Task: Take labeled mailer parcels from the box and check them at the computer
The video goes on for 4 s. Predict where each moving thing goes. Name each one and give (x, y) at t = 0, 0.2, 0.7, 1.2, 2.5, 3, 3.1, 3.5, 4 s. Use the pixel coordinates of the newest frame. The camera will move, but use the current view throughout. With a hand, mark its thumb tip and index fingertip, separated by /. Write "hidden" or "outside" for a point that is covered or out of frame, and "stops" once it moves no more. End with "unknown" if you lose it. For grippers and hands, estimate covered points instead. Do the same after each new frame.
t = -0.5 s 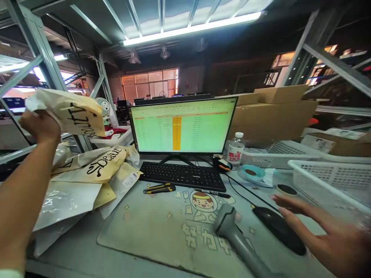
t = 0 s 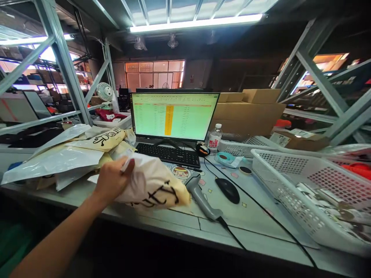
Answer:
white and yellow beauty mailer: (148, 182) (133, 175) (140, 216) (142, 222) (144, 220) (132, 208) (122, 185) (150, 201) (135, 205)
gray barcode scanner: (201, 198) (201, 198) (201, 198) (201, 198) (201, 198) (201, 198) (201, 198) (199, 193) (195, 190)
left hand: (133, 162)/(124, 174) (124, 148)/(121, 157) (130, 176)/(128, 180) (128, 178)/(128, 182) (130, 178)/(128, 183) (123, 162)/(124, 168) (114, 146)/(115, 154) (136, 224)/(150, 220) (111, 190)/(118, 183)

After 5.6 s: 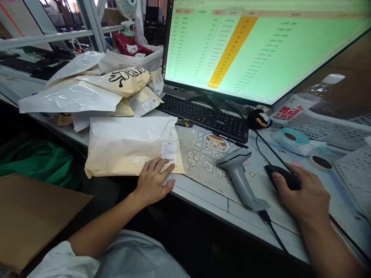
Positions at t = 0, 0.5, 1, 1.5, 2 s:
right hand: (274, 172)/(284, 163) (270, 174)/(280, 165) (269, 174)/(276, 165) (271, 174)/(276, 165) (270, 172)/(274, 163)

